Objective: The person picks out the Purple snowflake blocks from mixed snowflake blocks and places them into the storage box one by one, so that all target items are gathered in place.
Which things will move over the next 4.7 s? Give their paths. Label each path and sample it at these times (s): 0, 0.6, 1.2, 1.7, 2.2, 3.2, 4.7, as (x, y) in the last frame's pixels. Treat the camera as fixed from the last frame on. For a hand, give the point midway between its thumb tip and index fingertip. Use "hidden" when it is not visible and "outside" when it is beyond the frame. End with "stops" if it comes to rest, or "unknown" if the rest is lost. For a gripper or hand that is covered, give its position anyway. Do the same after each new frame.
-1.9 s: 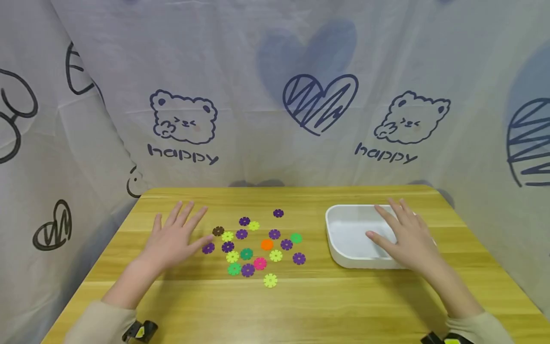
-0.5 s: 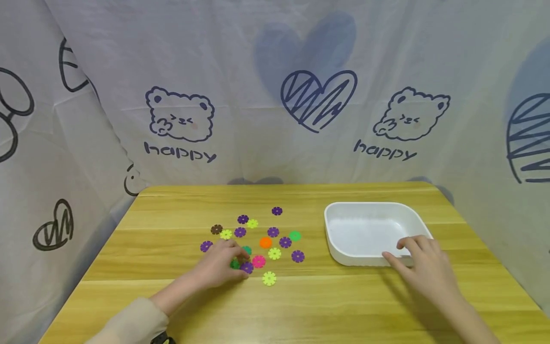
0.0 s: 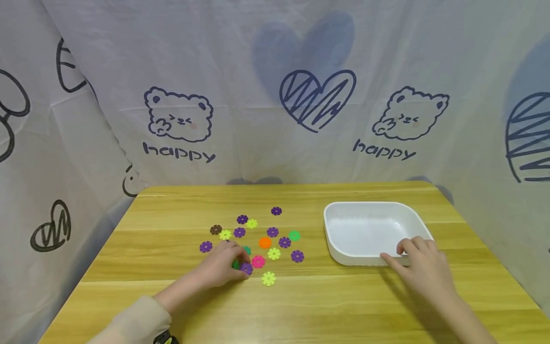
purple snowflake block: (247, 269) (246, 271) (260, 251) (292, 210) (341, 199) (387, 219) (385, 226)
left hand: (249, 266) (248, 265) (260, 244) (290, 205) (337, 193) (377, 215) (325, 216)

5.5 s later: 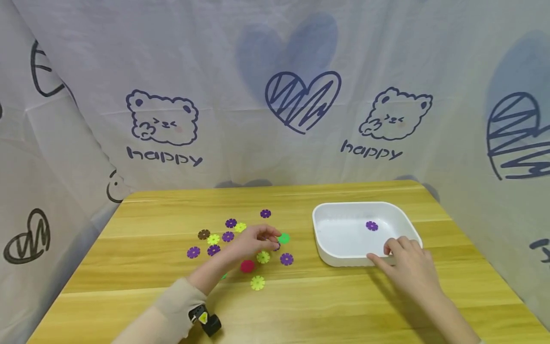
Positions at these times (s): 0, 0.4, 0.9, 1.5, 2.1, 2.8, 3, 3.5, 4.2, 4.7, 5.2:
purple snowflake block: (287, 259) (287, 259) (287, 260) (282, 236) (314, 223) (358, 212) (369, 210) (383, 215) (386, 234) stops
left hand: (278, 237) (285, 251) (286, 254) (279, 230) (310, 217) (350, 207) (361, 206) (374, 211) (374, 225) (367, 216) (339, 211)

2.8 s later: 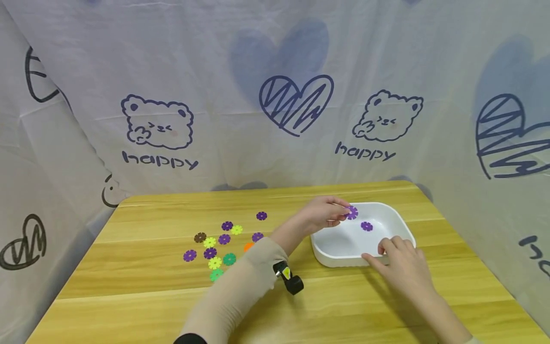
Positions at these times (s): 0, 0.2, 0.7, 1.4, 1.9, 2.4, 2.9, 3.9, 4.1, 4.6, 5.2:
purple snowflake block: (352, 212) (363, 210) (377, 215) (380, 234) stops
left hand: (344, 208) (355, 206) (369, 212) (369, 225) (362, 216) (333, 212) (293, 223) (272, 241) stops

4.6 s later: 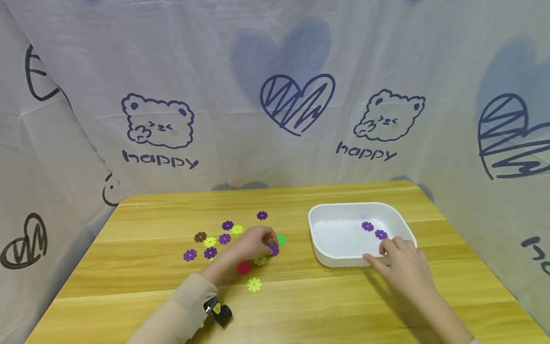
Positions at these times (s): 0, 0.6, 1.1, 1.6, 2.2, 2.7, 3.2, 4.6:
purple snowflake block: (273, 249) (272, 247) (282, 234) (311, 218) (347, 210) (358, 213) (354, 227) (356, 226)
left hand: (272, 245) (270, 241) (279, 226) (305, 212) (340, 206) (351, 209) (347, 220) (295, 209)

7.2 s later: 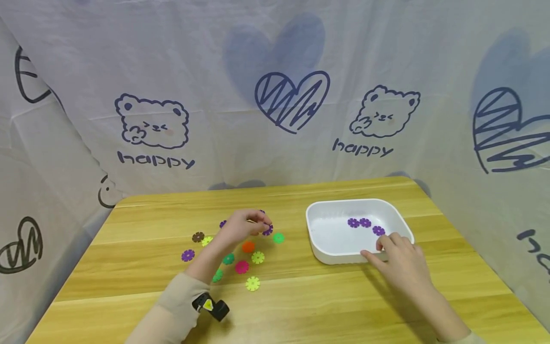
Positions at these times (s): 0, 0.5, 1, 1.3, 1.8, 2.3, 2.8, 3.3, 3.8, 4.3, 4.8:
purple snowflake block: (267, 229) (295, 219) (325, 212) (339, 214) (346, 220) (342, 226) stops
left hand: (268, 223) (294, 212) (322, 206) (334, 208) (341, 215) (333, 220) (340, 215) (320, 213) (281, 201) (262, 198) (261, 208)

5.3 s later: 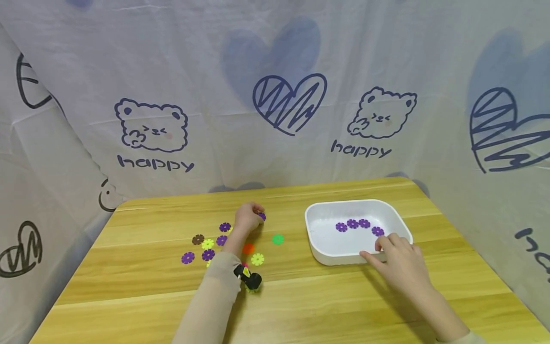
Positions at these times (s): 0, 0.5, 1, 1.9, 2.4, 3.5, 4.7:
dark purple snowflake block: (261, 217) (260, 221) (273, 218) (325, 214) (347, 223) (364, 235) (364, 234)
left hand: (261, 214) (261, 218) (272, 215) (321, 210) (341, 218) (354, 231) (291, 222)

